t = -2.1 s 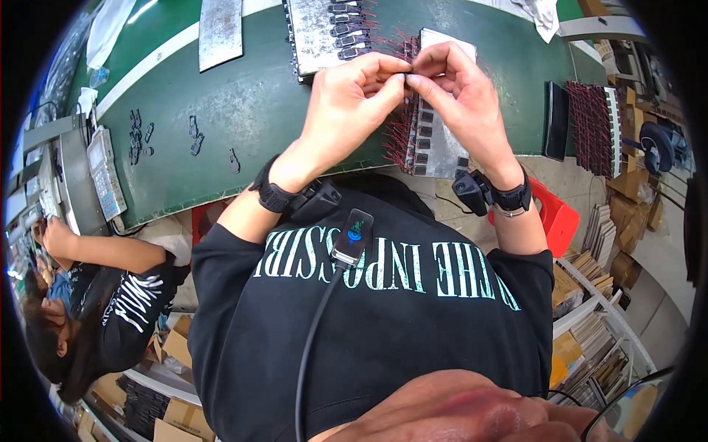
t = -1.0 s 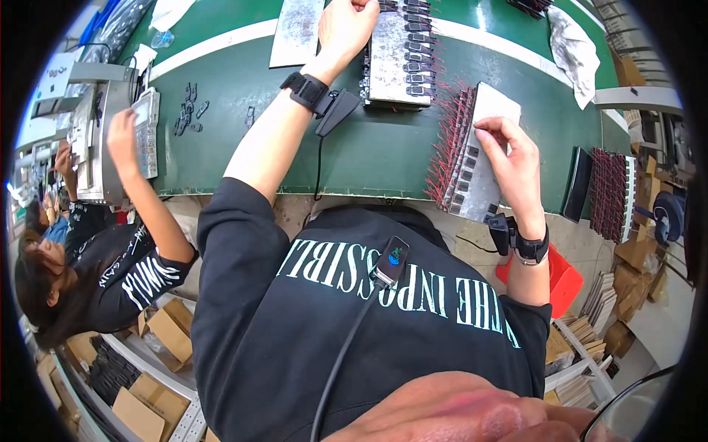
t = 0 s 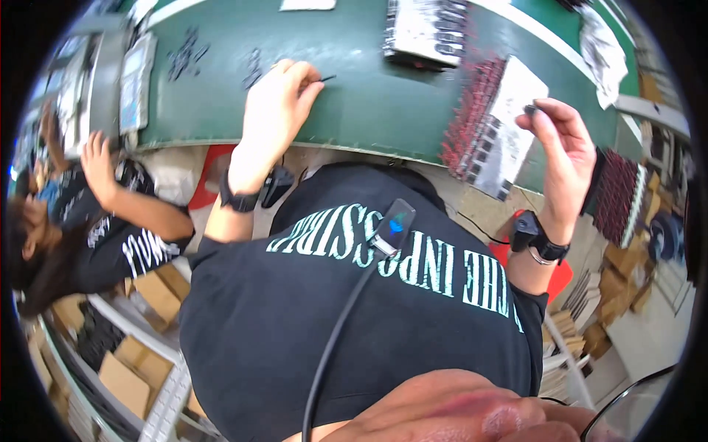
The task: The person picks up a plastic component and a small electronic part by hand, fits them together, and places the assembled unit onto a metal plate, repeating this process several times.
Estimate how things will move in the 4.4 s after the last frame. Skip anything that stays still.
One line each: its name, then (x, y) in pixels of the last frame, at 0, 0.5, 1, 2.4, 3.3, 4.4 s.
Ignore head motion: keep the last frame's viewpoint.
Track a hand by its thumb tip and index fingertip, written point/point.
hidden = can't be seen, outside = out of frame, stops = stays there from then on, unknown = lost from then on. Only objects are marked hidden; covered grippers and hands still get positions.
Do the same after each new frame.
black plastic housing: (324, 78) (493, 121) (493, 88) outside hidden hidden
black plastic housing: (282, 73) (282, 73) (282, 73) hidden (245, 53) (446, 51)
small wired electronic part: (530, 109) (505, 124) (498, 90) outside hidden hidden
small wired electronic part: hidden hidden hidden (496, 123) (493, 85) (444, 61)
left hand: (326, 86)/(315, 78) (486, 124)/(483, 108) (493, 100)/(497, 77) outside (254, 58)/(246, 60) (432, 59)/(443, 50)
right hand: (540, 120)/(536, 103) (516, 131)/(509, 117) (510, 101)/(509, 90) (505, 128)/(507, 116) (500, 92)/(495, 82) (459, 66)/(460, 57)

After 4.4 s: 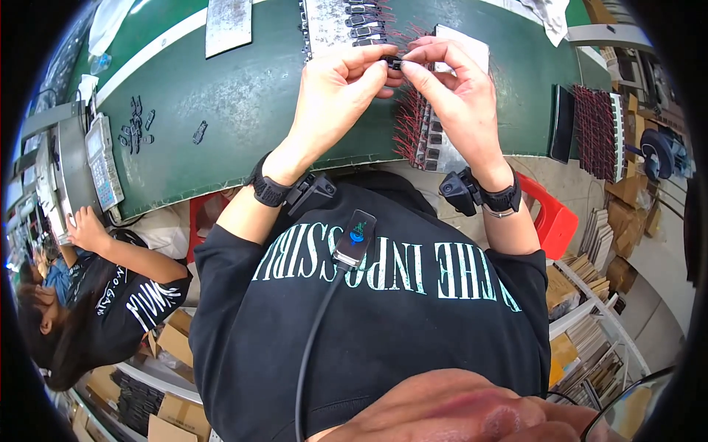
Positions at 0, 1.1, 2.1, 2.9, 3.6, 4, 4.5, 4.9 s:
black plastic housing: (392, 63) (400, 71) outside hidden hidden hidden hidden hidden
black plastic housing: (200, 133) (200, 133) hidden (192, 135) (407, 126) (416, 116) (442, 100) (444, 113)
small wired electronic part: (396, 63) (402, 71) outside hidden hidden hidden hidden hidden
small wired electronic part: hidden hidden (442, 113) (451, 114) (454, 122) (451, 113) (462, 98) (442, 104)
left hand: (383, 64)/(393, 50) (395, 75)/(405, 57) outside (198, 126)/(193, 121) (377, 109)/(387, 88) (395, 111)/(405, 89) (419, 99)/(427, 77) (427, 108)/(437, 83)
right hand: (413, 66)/(412, 55) (414, 72)/(411, 64) (459, 116)/(454, 99) (456, 119)/(457, 108) (464, 121)/(451, 106) (456, 121)/(448, 112) (480, 111)/(472, 95) (456, 111)/(450, 95)

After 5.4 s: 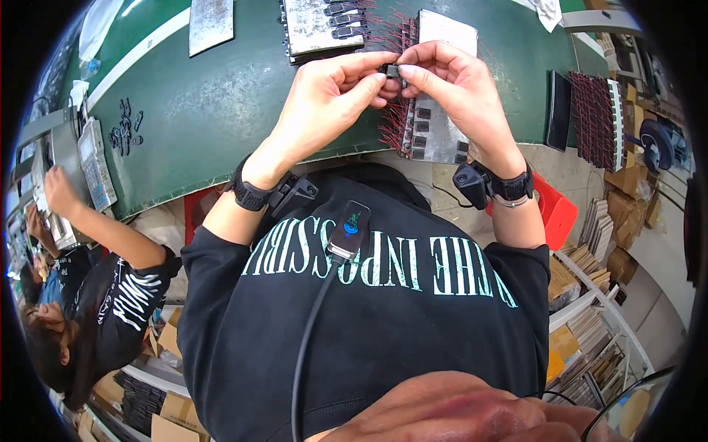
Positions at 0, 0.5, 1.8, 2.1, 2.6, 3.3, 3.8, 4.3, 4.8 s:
black plastic housing: (389, 71) (381, 67) (388, 79) (394, 82) (395, 81) (277, 5) outside outside hidden
small wired electronic part: (393, 71) (384, 67) (391, 79) (396, 82) (396, 81) (282, 4) outside outside hidden
small wired electronic part: hidden hidden hidden hidden hidden (407, 106) (407, 103) (403, 100) (428, 89)
left hand: (382, 79)/(391, 57) (375, 72)/(387, 55) (380, 87)/(388, 67) (387, 92)/(396, 71) (385, 83)/(394, 73) (267, 5)/outside outside outside (167, 64)/(147, 58)
right hand: (406, 72)/(400, 63) (406, 78)/(400, 66) (404, 87)/(400, 75) (408, 92)/(406, 79) (407, 93)/(404, 76) (426, 88)/(417, 66) (421, 105)/(418, 93) (418, 108)/(415, 95) (436, 95)/(434, 82)

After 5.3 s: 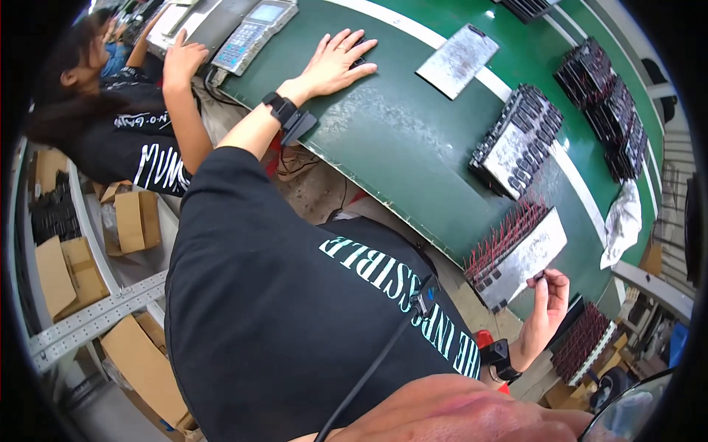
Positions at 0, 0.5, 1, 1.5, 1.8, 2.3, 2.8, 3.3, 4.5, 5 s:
black plastic housing: hidden hidden hidden (444, 136) (525, 221) (519, 216) (515, 227) (513, 227) (510, 128) (510, 128)
pile of black plastic housings: (350, 55) (419, 126) stops
small wired electronic part: (539, 276) (555, 284) (544, 272) (544, 259) (534, 248) (525, 221) (519, 230) (516, 230) (513, 133) (513, 133)
small wired electronic part: hidden hidden hidden hidden (499, 273) (499, 273) (499, 273) (499, 273) (499, 272) (516, 273)
left hand: (370, 71)/(373, 42) (428, 104)/(431, 85) (427, 127)/(427, 120) (467, 153)/(476, 147) (530, 221)/(539, 213) (524, 215)/(531, 212) (523, 227)/(529, 224) (520, 229)/(527, 225) (505, 114)/(501, 104) (439, 99)/(446, 94)
right hand: (542, 282)/(545, 270) (554, 289)/(558, 277) (547, 279)/(553, 268) (548, 270)/(551, 260) (539, 260)/(542, 250) (529, 237)/(536, 228) (529, 242)/(532, 234) (525, 240)/(530, 232) (498, 280)/(506, 272) (514, 279)/(521, 266)

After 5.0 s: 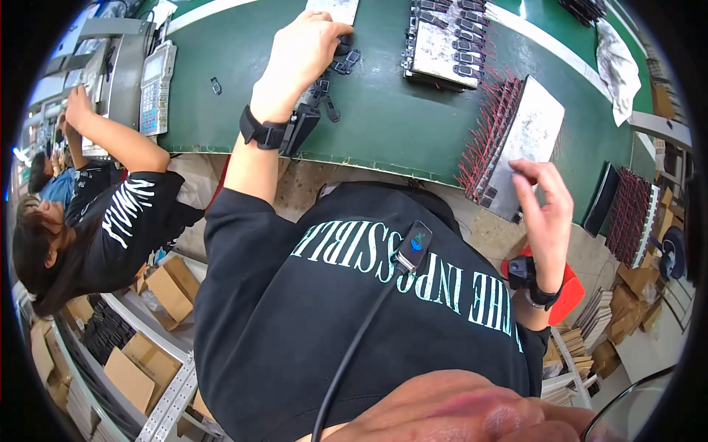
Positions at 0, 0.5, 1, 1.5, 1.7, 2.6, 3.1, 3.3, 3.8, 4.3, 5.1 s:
black plastic housing: (344, 44) (384, 53) (437, 71) (509, 117) (511, 120) (512, 133) (510, 143) (506, 141) (425, 41) (428, 29) (431, 19)
small wired electronic part: (515, 172) (555, 158) (531, 149) (514, 148) (520, 132) (514, 135) (511, 143) (507, 142) (429, 43) (433, 31) (437, 21)
left hand: (338, 36)/(342, 27) (341, 39)/(342, 34) (424, 70)/(433, 56) (498, 109)/(499, 106) (501, 116)/(504, 111) (504, 134)/(506, 128) (502, 143)/(503, 137) (500, 140)/(500, 134) (422, 35)/(414, 36) (426, 35)/(413, 22) (341, 53)/(337, 42)
right hand: (518, 180)/(519, 162) (557, 167)/(556, 150) (539, 159)/(535, 144) (524, 155)/(521, 142) (528, 144)/(528, 131) (526, 146)/(526, 134) (515, 149)/(516, 133) (514, 146)/(516, 128) (496, 193)/(498, 175) (495, 198)/(491, 181) (498, 194)/(490, 181)

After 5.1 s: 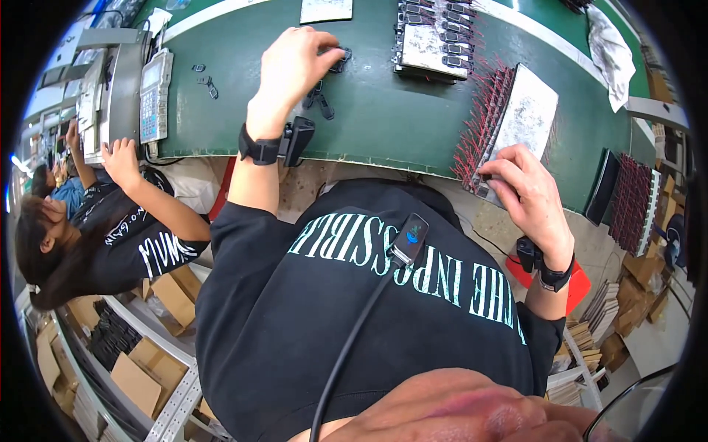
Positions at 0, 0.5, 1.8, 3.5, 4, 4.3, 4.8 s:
black plastic housing: (335, 51) (352, 42) (532, 135) (496, 96) (511, 112) (513, 112) (522, 124)
small wired electronic part: (486, 178) (518, 149) (518, 123) (487, 95) (498, 107) (500, 105) (507, 114)
left hand: (337, 51)/(332, 40) (359, 50)/(363, 41) (523, 133)/(530, 120) (488, 93)/(491, 87) (506, 111)/(509, 104) (506, 112)/(509, 103) (516, 125)/(519, 115)
right hand: (498, 185)/(490, 172) (525, 169)/(523, 156) (546, 153)/(550, 142) (505, 113)/(511, 100) (521, 120)/(520, 111) (522, 119)/(520, 110) (530, 128)/(528, 115)

